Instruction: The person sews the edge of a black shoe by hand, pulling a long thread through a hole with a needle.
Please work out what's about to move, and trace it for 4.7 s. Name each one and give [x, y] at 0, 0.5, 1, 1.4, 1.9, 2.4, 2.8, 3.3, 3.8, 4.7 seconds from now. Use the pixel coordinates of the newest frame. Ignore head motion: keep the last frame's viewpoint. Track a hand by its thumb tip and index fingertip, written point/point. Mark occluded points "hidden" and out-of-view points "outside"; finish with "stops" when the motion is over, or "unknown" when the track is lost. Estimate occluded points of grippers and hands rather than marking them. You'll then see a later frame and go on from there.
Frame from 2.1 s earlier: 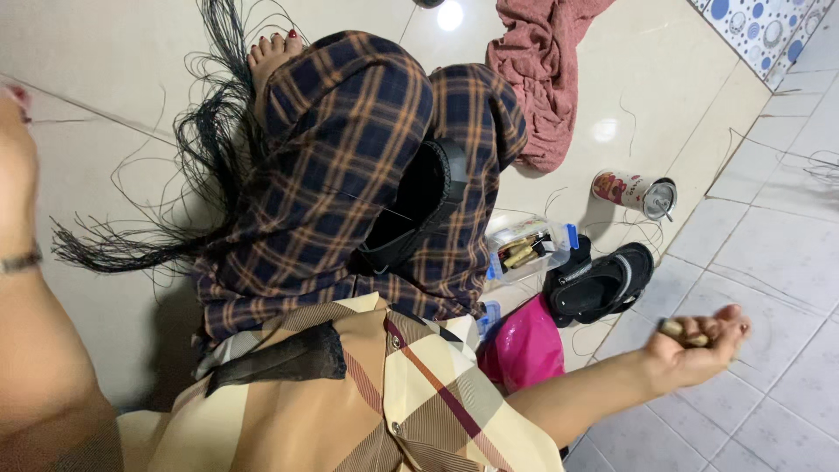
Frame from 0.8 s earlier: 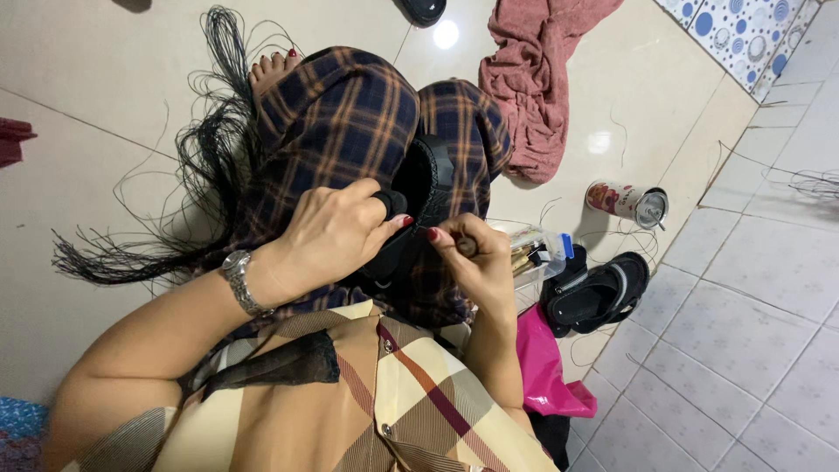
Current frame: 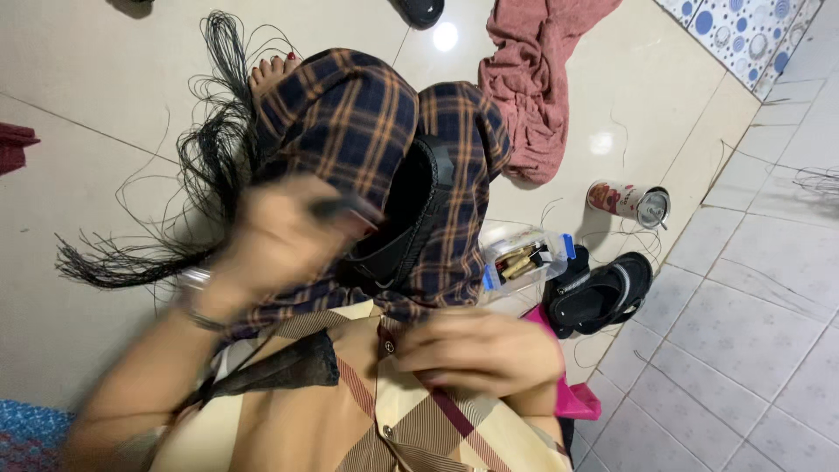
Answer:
wooden-handled sewing awl: [460, 234] [458, 230] [453, 225] [446, 220] [435, 216] [437, 229] [489, 254] [475, 245] [500, 247] [742, 317]
long black sewing thread: [401, 216] [394, 213] [397, 213] [391, 210] [405, 215] [403, 219] [435, 232] [425, 229] [443, 230] [397, 227]
left hand: [329, 216]/[332, 201] [262, 117]/[201, 109] [443, 195]/[416, 137] [440, 197]/[414, 136] [389, 239]/[358, 221] [388, 231]/[391, 225] [397, 226]/[408, 215] [415, 217]/[413, 184] [415, 220]/[416, 180] unknown
right hand: [434, 371]/[410, 360] [468, 249]/[438, 212] [455, 248]/[439, 206] [453, 240]/[435, 209] [446, 239]/[432, 212] [440, 242]/[437, 220] [498, 262]/[472, 235] [432, 242]/[437, 232] [470, 259]/[474, 242] [802, 305]/[807, 310]

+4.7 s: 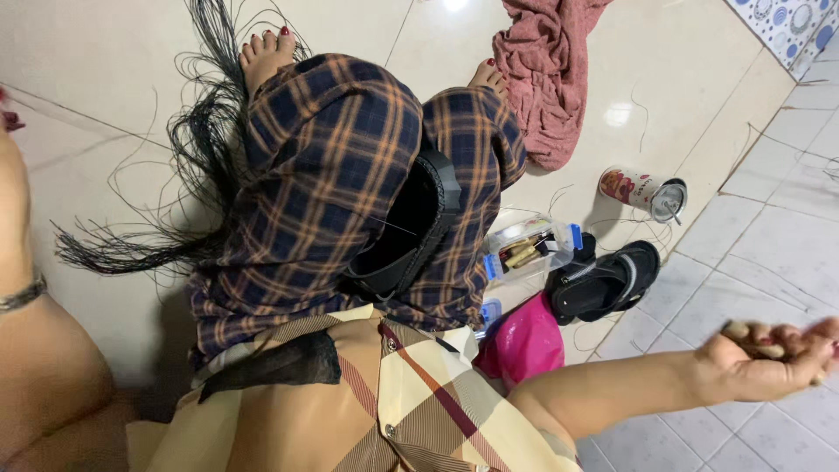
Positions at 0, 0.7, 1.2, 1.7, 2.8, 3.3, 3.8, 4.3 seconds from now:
wooden-handled sewing awl: [754, 341] [470, 260] [481, 268] [494, 277] [467, 251] [471, 250] [455, 242] [453, 249]
long black sewing thread: [399, 228] [425, 232] hidden hidden [352, 214] [405, 224] [397, 224] [421, 246]
right hand: [820, 335]/[825, 339] [433, 240]/[436, 249] [422, 377]/[391, 363] [447, 277]/[467, 254] [478, 267]/[448, 230] [474, 281]/[447, 221] [463, 265]/[444, 226] [462, 271]/[450, 238]

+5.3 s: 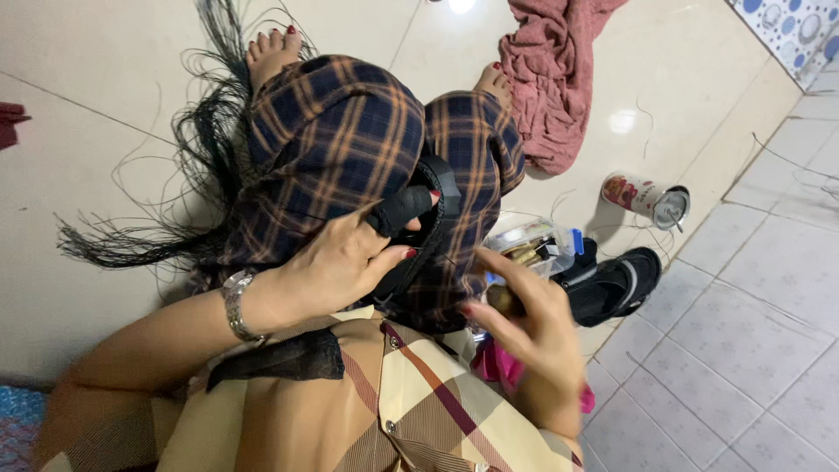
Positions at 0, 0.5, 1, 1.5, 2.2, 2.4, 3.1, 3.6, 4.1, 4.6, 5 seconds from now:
wooden-handled sewing awl: [498, 298] [501, 270] [423, 283] [733, 319] [465, 262] [466, 259] [466, 251] [469, 259] [472, 255] stops
long black sewing thread: [446, 273] [443, 261] [395, 273] [405, 223] [427, 243] [427, 240] [426, 239] [428, 233] [431, 227] hidden hidden
black shoe: [425, 232] [427, 232] [418, 236] [418, 236] [406, 263] [404, 258] [405, 252] [411, 241] [417, 239] [415, 263] [409, 265]
left hand: [408, 248]/[417, 224] [422, 248]/[415, 231] [394, 291]/[375, 286] [221, 139]/[214, 110] [417, 235]/[363, 240] [419, 233]/[372, 233] [415, 238]/[366, 239] [411, 238]/[360, 244] [413, 216]/[366, 241] [407, 235]/[351, 256] [406, 235]/[356, 260]
right hand: [472, 301]/[476, 257] [461, 282]/[467, 269] [423, 273]/[424, 259] [710, 293]/[754, 312] [432, 250]/[446, 265] [433, 247]/[447, 261] [433, 243]/[444, 254] [441, 246]/[444, 256] [442, 232]/[442, 243] stops

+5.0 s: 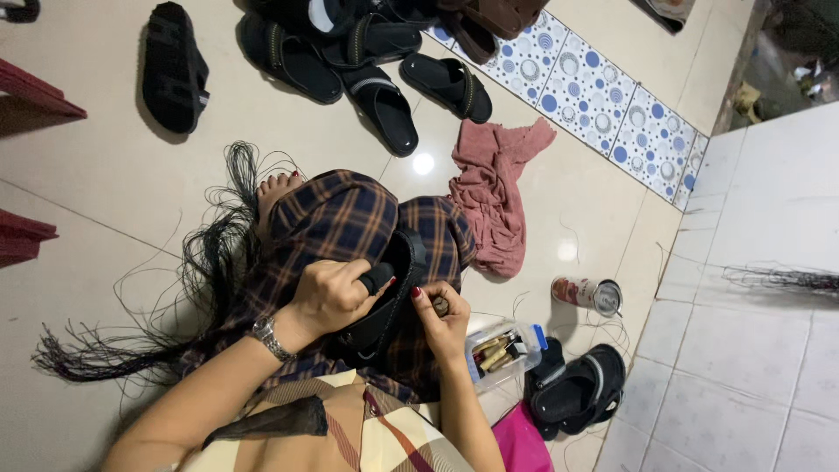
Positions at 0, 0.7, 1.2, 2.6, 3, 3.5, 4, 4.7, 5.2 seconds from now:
wooden-handled sewing awl: [439, 305] [444, 304] [445, 300] [409, 434] [438, 304] [432, 296] [441, 297] [425, 287] [427, 291]
long black sewing thread: hidden hidden hidden hidden [372, 307] [383, 284] [387, 285] [382, 282] [395, 290]
left hand: [387, 278]/[348, 301] [381, 277]/[349, 303] [386, 278]/[349, 306] [372, 327]/[364, 326] [71, 266]/[36, 253] [402, 264]/[384, 242] [415, 265]/[395, 235] [411, 264]/[391, 229] [384, 286]/[358, 286]
right hand: [416, 290]/[417, 301] [418, 290]/[420, 299] [419, 288]/[422, 297] [398, 413]/[385, 401] [443, 319]/[429, 286] [440, 309]/[418, 279] [444, 316]/[415, 274] [433, 302]/[413, 277] [428, 302]/[423, 285]

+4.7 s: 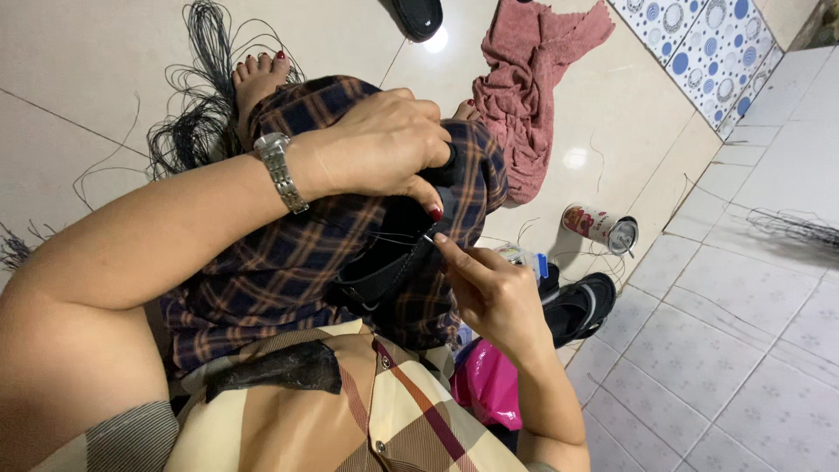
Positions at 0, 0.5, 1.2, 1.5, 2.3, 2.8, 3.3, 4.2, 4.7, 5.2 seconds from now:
wooden-handled sewing awl: [450, 253] [453, 261] [473, 284] [482, 293] [491, 292] [480, 278] [702, 366] [460, 278] [465, 269] [468, 268]
long black sewing thread: [397, 237] [412, 252] [436, 274] [434, 273] [440, 277] [422, 274] [407, 241] [420, 260] [426, 240] [396, 237]
black shoe: [397, 249] [418, 248] [418, 248] [422, 249] [423, 249] [414, 250] [414, 250] [413, 250] [410, 249] [407, 254]
left hand: [434, 219]/[412, 171] [402, 254]/[369, 250] [409, 271]/[420, 251] [415, 261]/[421, 228] [416, 261]/[420, 231] [396, 265]/[385, 254] [80, 71]/[58, 54] [408, 246]/[373, 251] [414, 227]/[370, 244] [159, 104]/[187, 129]
right hand: [457, 269]/[437, 241] [454, 275]/[449, 253] [491, 306]/[468, 276] [442, 294]/[443, 289] [449, 301]/[453, 300] [456, 288]/[446, 281] [754, 367]/[770, 376] [428, 266]/[440, 265] [436, 254]/[433, 263] [482, 340]/[454, 317]

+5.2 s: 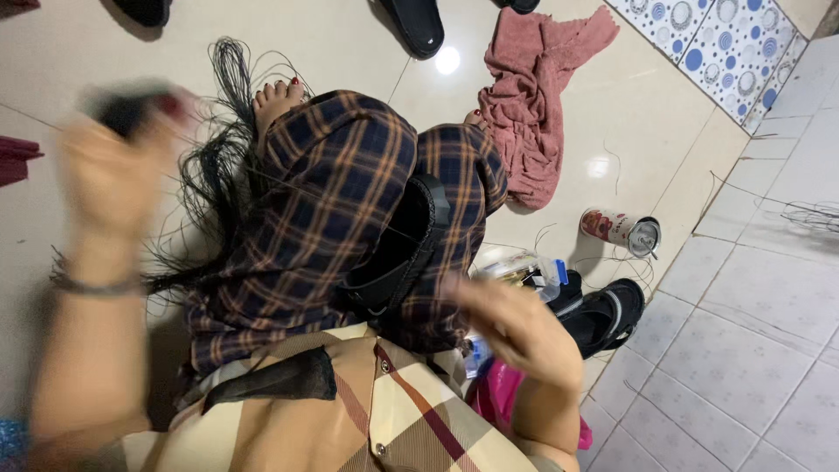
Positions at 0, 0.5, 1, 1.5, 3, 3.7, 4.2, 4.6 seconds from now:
wooden-handled sewing awl: [465, 257] [467, 254] [450, 243] [445, 246] [436, 245] [432, 246] [485, 282] [482, 272]
long black sewing thread: [397, 232] [399, 238] [400, 234] [402, 236] hidden [408, 236] [433, 259] [432, 255]
left hand: [175, 115]/[198, 135] [406, 198]/[394, 153] [438, 217]/[409, 177] [335, 174]/[351, 145] unknown
right hand: [475, 323]/[445, 299] [472, 273]/[441, 234] [462, 264]/[430, 229] [449, 260]/[443, 239] [454, 263]/[439, 240] [439, 262]/[436, 240] [453, 283]/[452, 255] [440, 272]/[444, 272]

